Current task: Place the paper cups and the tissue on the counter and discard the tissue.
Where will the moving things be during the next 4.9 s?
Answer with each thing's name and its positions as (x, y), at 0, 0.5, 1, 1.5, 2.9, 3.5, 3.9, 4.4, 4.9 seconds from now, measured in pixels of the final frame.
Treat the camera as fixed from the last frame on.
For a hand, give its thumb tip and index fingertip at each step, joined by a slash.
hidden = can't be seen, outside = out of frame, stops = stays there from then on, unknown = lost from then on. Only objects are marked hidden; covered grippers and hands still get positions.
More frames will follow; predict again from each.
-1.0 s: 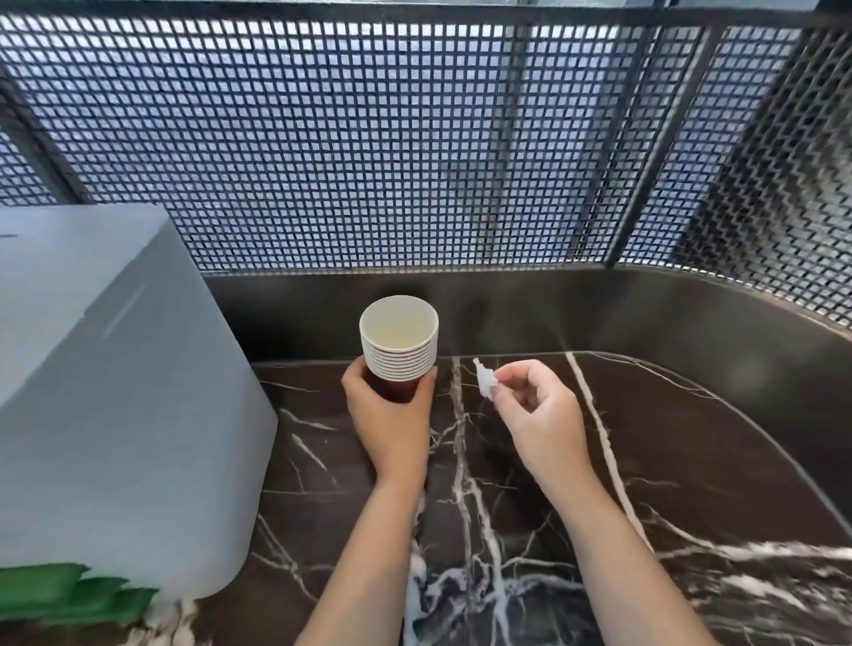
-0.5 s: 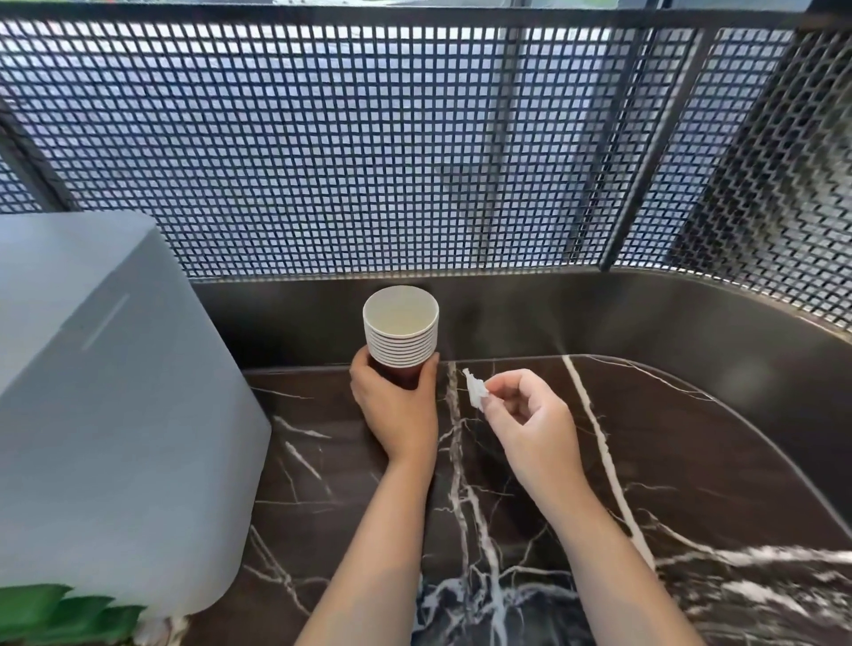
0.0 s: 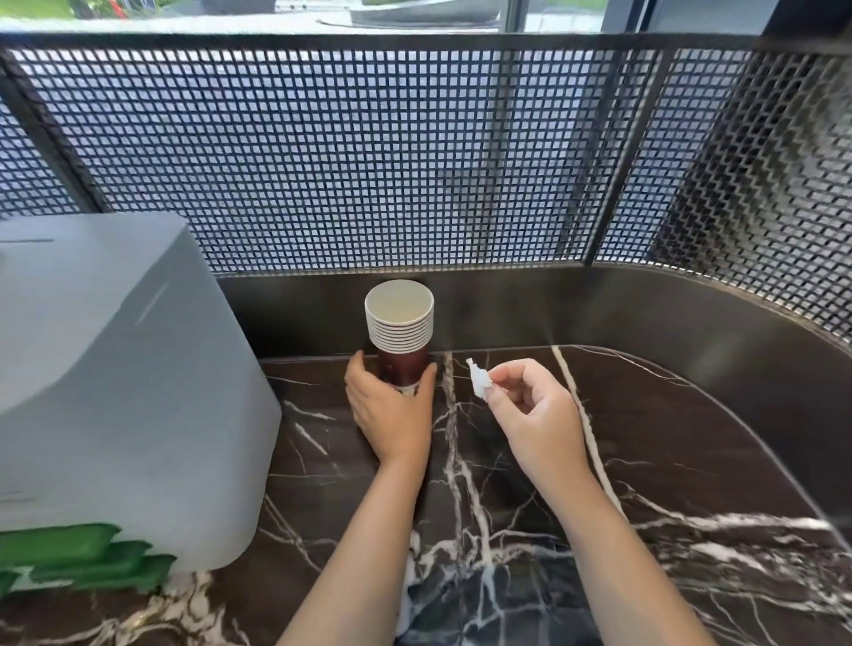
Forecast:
small white tissue: (479, 378) (517, 519) outside outside outside outside outside outside hidden
left hand: (431, 364)/(362, 354) (422, 529)/(367, 482) outside outside outside outside outside outside outside
right hand: (486, 384)/(485, 384) (524, 522)/(522, 534) outside outside outside outside outside outside outside

